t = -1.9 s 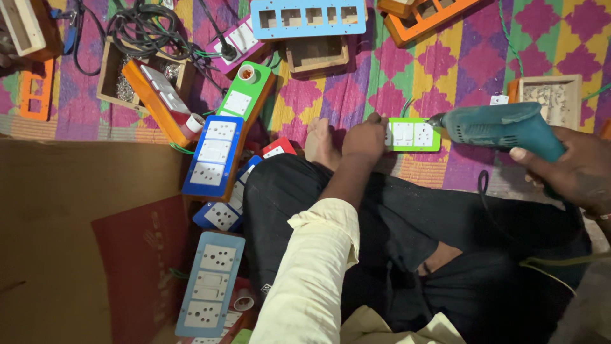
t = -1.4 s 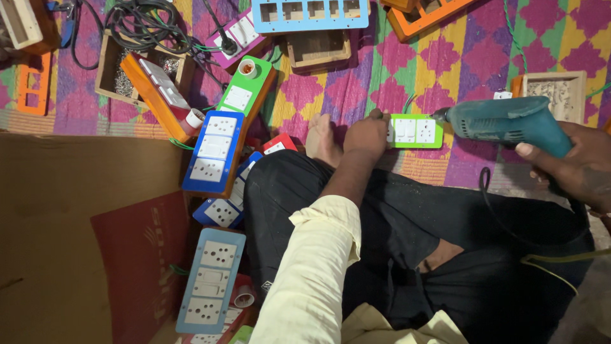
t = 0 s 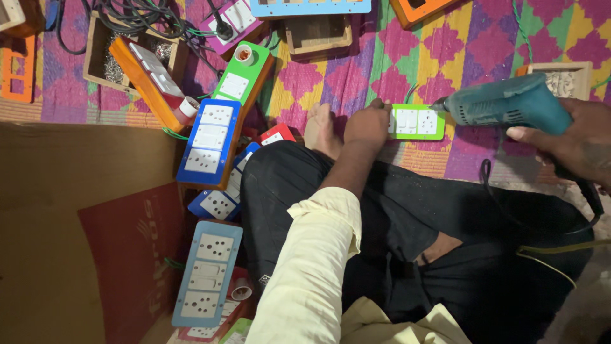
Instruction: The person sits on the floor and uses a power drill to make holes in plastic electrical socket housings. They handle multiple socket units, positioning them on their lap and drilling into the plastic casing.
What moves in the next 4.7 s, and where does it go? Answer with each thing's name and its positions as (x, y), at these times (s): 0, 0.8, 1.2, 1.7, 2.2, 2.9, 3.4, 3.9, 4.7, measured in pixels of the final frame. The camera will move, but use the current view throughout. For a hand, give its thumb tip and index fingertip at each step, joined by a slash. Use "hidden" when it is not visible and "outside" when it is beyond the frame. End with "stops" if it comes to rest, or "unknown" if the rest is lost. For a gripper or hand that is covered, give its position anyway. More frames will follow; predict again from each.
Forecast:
teal power drill: (506, 103) (498, 92) (500, 104) (501, 144) (500, 144) (500, 136) (491, 140) (541, 144) (469, 150)
right hand: (510, 135)/(533, 131) (504, 124)/(533, 130) (504, 138)/(531, 137) (512, 177)/(525, 169) (508, 175)/(528, 173) (501, 166)/(530, 162) (492, 172)/(524, 166) (549, 171)/(551, 165) (478, 183)/(490, 175)

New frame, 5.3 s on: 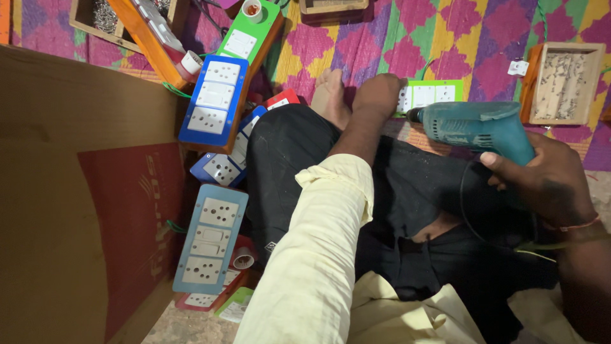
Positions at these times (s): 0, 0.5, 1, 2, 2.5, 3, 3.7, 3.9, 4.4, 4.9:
teal power drill: (476, 125) (476, 126) (474, 125) (476, 126) (475, 125) (471, 125) (469, 118) (466, 116) (465, 116) (462, 113)
right hand: (482, 156)/(498, 155) (480, 159)/(498, 154) (480, 157)/(497, 155) (482, 159)/(502, 153) (482, 159)/(502, 151) (475, 160)/(498, 153) (470, 155)/(509, 137) (470, 153)/(512, 127) (471, 153)/(506, 125) (467, 147)/(497, 126)

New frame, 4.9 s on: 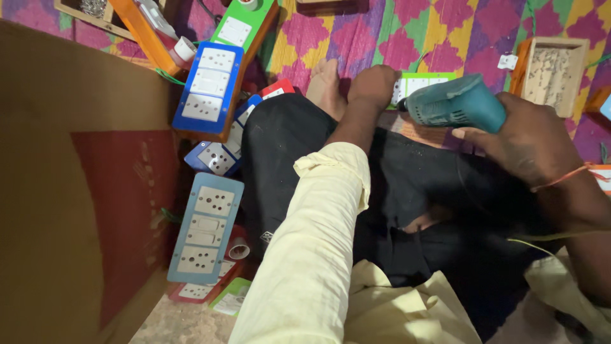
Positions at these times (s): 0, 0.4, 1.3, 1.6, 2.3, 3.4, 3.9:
teal power drill: (453, 103) (491, 95) (478, 72) (479, 71) (478, 71) (456, 47) (456, 44)
left hand: (403, 72)/(396, 75) (397, 70)/(396, 69) (383, 73)/(384, 77) (383, 74)/(383, 77) (385, 71)/(384, 76) (385, 72)/(384, 77) (385, 76)/(384, 77)
right hand: (458, 137)/(487, 117) (496, 120)/(504, 121) (483, 101)/(494, 95) (485, 101)/(501, 95) (484, 99)/(500, 97) (462, 77)/(492, 73) (455, 72)/(486, 66)

